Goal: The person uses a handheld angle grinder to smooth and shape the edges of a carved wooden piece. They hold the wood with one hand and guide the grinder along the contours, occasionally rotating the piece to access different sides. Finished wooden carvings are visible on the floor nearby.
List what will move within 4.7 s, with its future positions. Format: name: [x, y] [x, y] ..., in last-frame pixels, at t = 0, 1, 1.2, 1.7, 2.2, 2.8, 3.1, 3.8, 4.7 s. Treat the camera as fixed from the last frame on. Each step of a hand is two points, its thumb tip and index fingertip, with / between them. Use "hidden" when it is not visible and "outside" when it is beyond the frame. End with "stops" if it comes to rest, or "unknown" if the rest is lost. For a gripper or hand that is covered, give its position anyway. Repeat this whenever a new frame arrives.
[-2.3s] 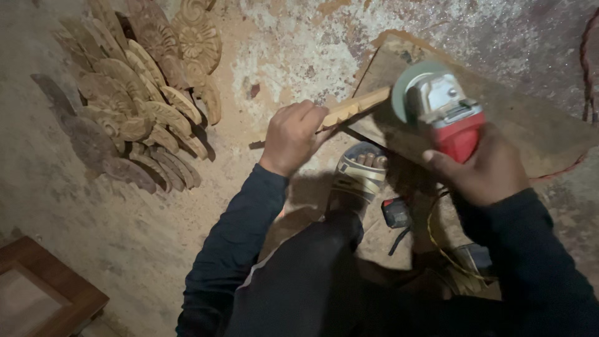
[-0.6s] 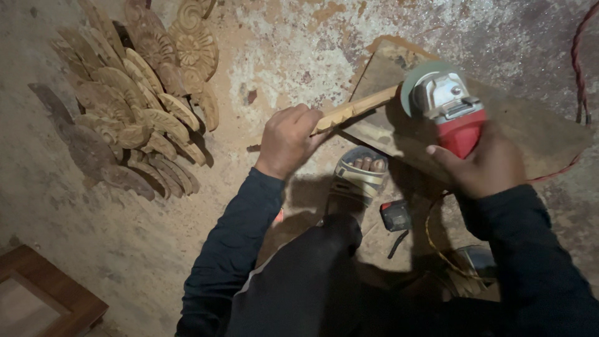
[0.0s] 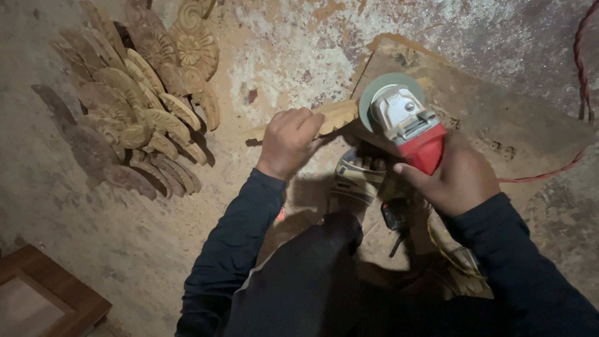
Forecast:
red angle grinder: [416, 139] [438, 131] [444, 127] [483, 118] [437, 124] [413, 127] [413, 131] [438, 130] [430, 128]
carved wooden piece: [332, 115] [331, 117] [331, 117] [350, 113] [357, 109] [358, 112] stops
left hand: [326, 135]/[320, 121] [330, 137]/[321, 120] [330, 135]/[319, 119] [312, 131]/[299, 124] [321, 131]/[309, 125] [324, 134]/[311, 128] stops
right hand: [403, 172]/[440, 143] [417, 161]/[445, 144] [425, 157]/[452, 141] [456, 142]/[485, 126] [417, 151]/[451, 131] [401, 154]/[437, 131] [400, 159]/[438, 138] [424, 159]/[466, 138] [410, 155]/[446, 133]

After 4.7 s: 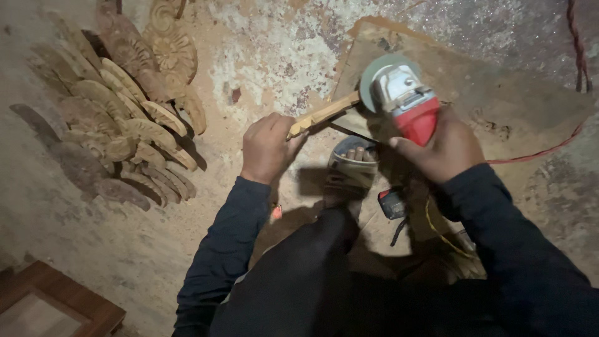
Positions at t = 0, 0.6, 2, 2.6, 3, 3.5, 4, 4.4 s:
red angle grinder: [414, 114] [404, 114] [487, 93] [427, 119] [397, 133] [382, 136] [386, 139] [391, 136]
carved wooden piece: [342, 105] [335, 107] [326, 129] [289, 98] [307, 109] [309, 115] stops
left hand: [308, 132]/[293, 125] [302, 132]/[291, 125] [345, 156]/[324, 92] [286, 112]/[287, 92] [304, 117]/[301, 101] [290, 124]/[301, 103] [297, 121]/[303, 105] [300, 123]/[303, 108]
right hand: [396, 144]/[430, 118] [389, 143]/[423, 114] [457, 110]/[484, 94] [407, 149]/[434, 123] [384, 166]/[414, 125] [368, 169]/[399, 127] [374, 170]/[397, 135] [380, 173]/[408, 146]

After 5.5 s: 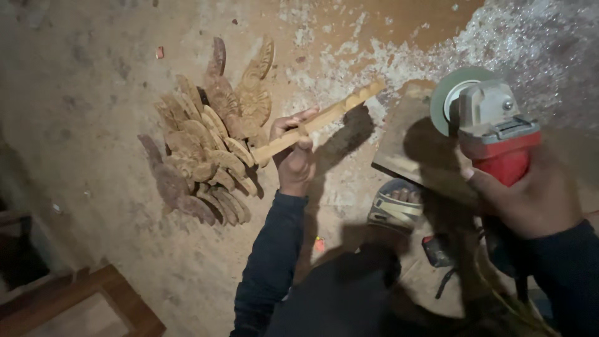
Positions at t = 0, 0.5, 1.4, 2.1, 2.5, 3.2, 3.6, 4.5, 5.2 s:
red angle grinder: [496, 150] [506, 147] [455, 168] [458, 170] [476, 159] [453, 169] [450, 171] [475, 163] [505, 152]
carved wooden piece: [318, 122] [349, 125] [368, 127] [369, 128] [369, 127] [367, 131] [367, 133] [370, 131] [354, 123]
left hand: [305, 143]/[297, 121] [320, 140]/[314, 133] [344, 135]/[332, 136] [345, 137]/[333, 137] [343, 139]/[332, 137] [344, 139]/[332, 139] [345, 140]/[334, 140] [345, 140]/[334, 141] [321, 128]/[320, 134]
right hand: [471, 175]/[505, 145] [472, 170]/[502, 147] [434, 196]/[482, 169] [435, 196]/[476, 167] [451, 187]/[475, 163] [435, 200]/[484, 172] [432, 199]/[481, 168] [453, 189]/[477, 168] [478, 172]/[504, 155]

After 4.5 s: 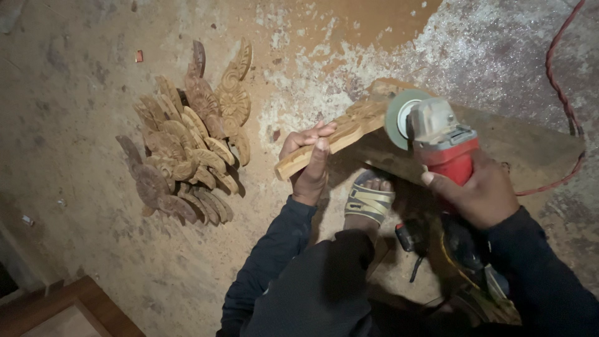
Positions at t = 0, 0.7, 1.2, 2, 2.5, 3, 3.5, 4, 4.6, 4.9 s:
red angle grinder: [446, 156] [471, 145] [508, 136] [529, 153] [501, 137] [481, 149] [437, 167] [416, 178] [455, 154] [466, 147]
carved wooden piece: [346, 130] [332, 124] [332, 110] [403, 116] [392, 119] [363, 113] [363, 119] [362, 120] [368, 117] [369, 112]
left hand: [324, 140]/[314, 141] [301, 130]/[300, 136] [258, 142]/[275, 125] [350, 134]/[327, 114] [348, 145]/[339, 140] [324, 142]/[316, 129] [323, 145]/[317, 137] stops
right hand: [427, 181]/[448, 161] [448, 164]/[471, 148] [482, 150]/[498, 133] [500, 141]/[508, 129] [482, 154]/[499, 132] [456, 176]/[481, 151] [425, 195]/[455, 169] [402, 203]/[438, 171] [442, 177]/[456, 159] [450, 168]/[469, 148]

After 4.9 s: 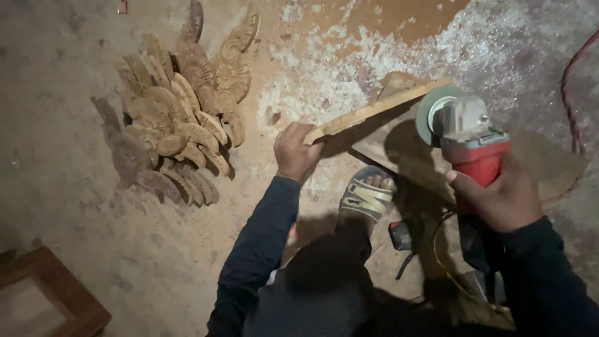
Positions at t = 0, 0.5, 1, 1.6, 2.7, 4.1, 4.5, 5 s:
red angle grinder: [473, 157] [388, 183] [428, 167] [488, 146] [525, 135] [526, 130] [531, 129] [536, 130]
carved wooden piece: [376, 108] [380, 110] [378, 112] [375, 105] [378, 94] [372, 126] stops
left hand: [323, 139]/[314, 129] [324, 139]/[316, 131] [323, 138]/[315, 131] [324, 132]/[321, 121] [343, 110]/[335, 96] [326, 97]/[347, 108] [335, 129]/[333, 121] [321, 162]/[337, 150]
right hand: [454, 177]/[474, 158] [381, 208]/[404, 171] [410, 193]/[438, 162] [463, 160]/[485, 143] [498, 151]/[523, 144] [502, 147]/[525, 125] [502, 144]/[530, 127] [505, 141]/[529, 121]

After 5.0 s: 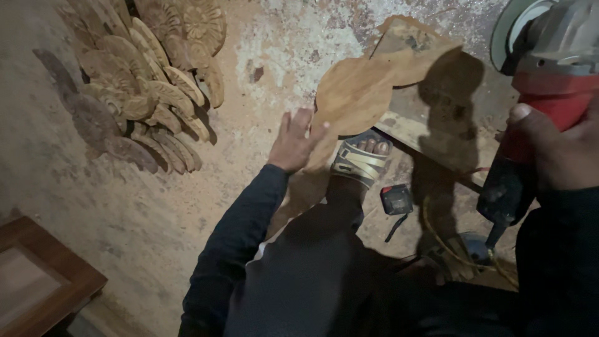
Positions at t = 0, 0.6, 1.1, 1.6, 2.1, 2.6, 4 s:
red angle grinder: [550, 98] [556, 95] [539, 104] [534, 106] [512, 111] [445, 123] [462, 120]
carved wooden piece: [363, 92] [359, 80] [352, 80] [348, 80] [332, 83] [339, 107] [343, 112]
left hand: [309, 134]/[326, 121] [319, 136]/[317, 111] [310, 133]/[309, 105] [310, 124]/[308, 101] [288, 94]/[282, 102] [308, 137]/[288, 132] [310, 144]/[292, 139]
right hand: [515, 111]/[543, 88] [526, 117]/[548, 94] [511, 127]/[540, 105] [503, 126]/[528, 104] [479, 135]/[508, 119] [426, 152]/[474, 128] [436, 147]/[470, 130]

